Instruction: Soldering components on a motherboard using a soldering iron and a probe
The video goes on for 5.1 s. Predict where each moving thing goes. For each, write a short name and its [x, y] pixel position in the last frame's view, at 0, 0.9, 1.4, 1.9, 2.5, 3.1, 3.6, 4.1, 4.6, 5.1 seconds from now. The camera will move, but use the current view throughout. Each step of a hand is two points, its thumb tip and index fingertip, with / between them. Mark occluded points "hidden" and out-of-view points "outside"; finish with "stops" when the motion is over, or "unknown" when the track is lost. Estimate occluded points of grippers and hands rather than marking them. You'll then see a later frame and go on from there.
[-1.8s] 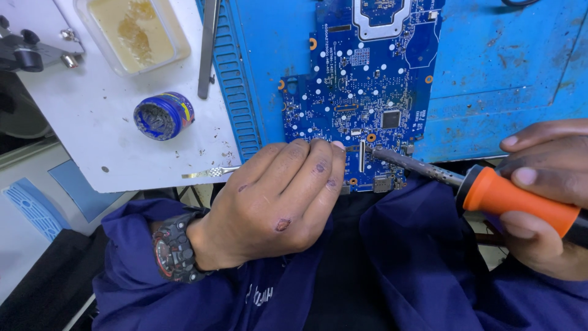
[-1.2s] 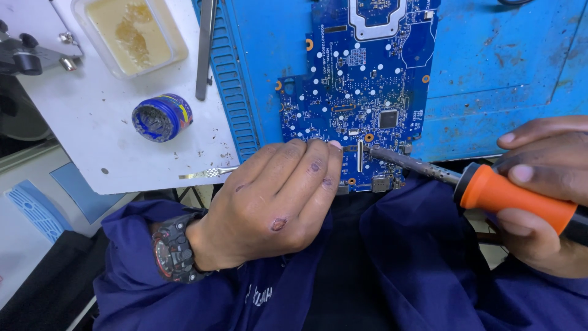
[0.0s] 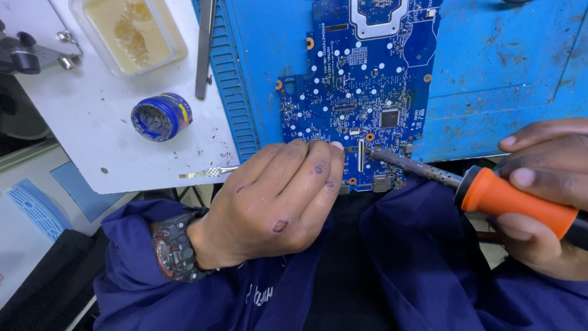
thin silver metal probe: [213, 172] [214, 172] [214, 170] [212, 170] [213, 169] [220, 196] [219, 190] stops
left hand: [342, 151]/[334, 155] [343, 148]/[335, 155] [342, 150]/[335, 157] [342, 150]/[335, 158] [343, 149]/[335, 157] [340, 171]/[339, 154] [341, 165]/[339, 156] [342, 163]/[338, 153] [342, 160]/[338, 156] [344, 156]/[339, 157]
right hand: [513, 223]/[522, 178] [517, 225]/[524, 179] [510, 223]/[518, 182] [513, 221]/[521, 178] [514, 218]/[522, 182] [510, 225]/[517, 180] [516, 217]/[524, 180] [521, 215]/[524, 180] [518, 227]/[521, 182] [526, 223]/[527, 182]

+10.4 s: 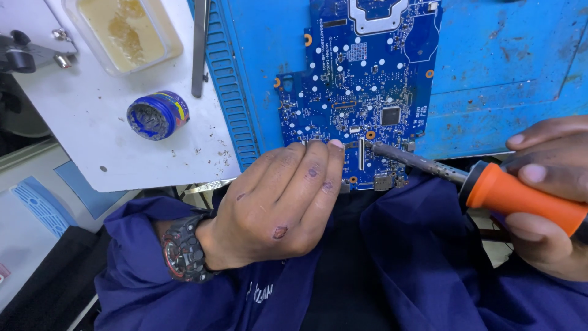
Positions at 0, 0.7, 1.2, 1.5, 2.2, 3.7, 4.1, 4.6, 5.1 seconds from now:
soldering iron with orange and black handle: [491, 188] [489, 191] [488, 191] [488, 192] [488, 194] [495, 203] [487, 199] stops
left hand: [336, 163]/[337, 146] [336, 160]/[336, 148] [338, 160]/[338, 153] [341, 156]/[338, 153] [335, 165]/[338, 153] [340, 155]/[335, 155] stops
right hand: [532, 217]/[531, 174] [529, 219]/[530, 175] [531, 224]/[528, 178] [528, 226]/[527, 180] [527, 230]/[527, 181] [536, 225]/[522, 183] [519, 225]/[515, 180] [510, 217]/[509, 181] [510, 210]/[510, 180]

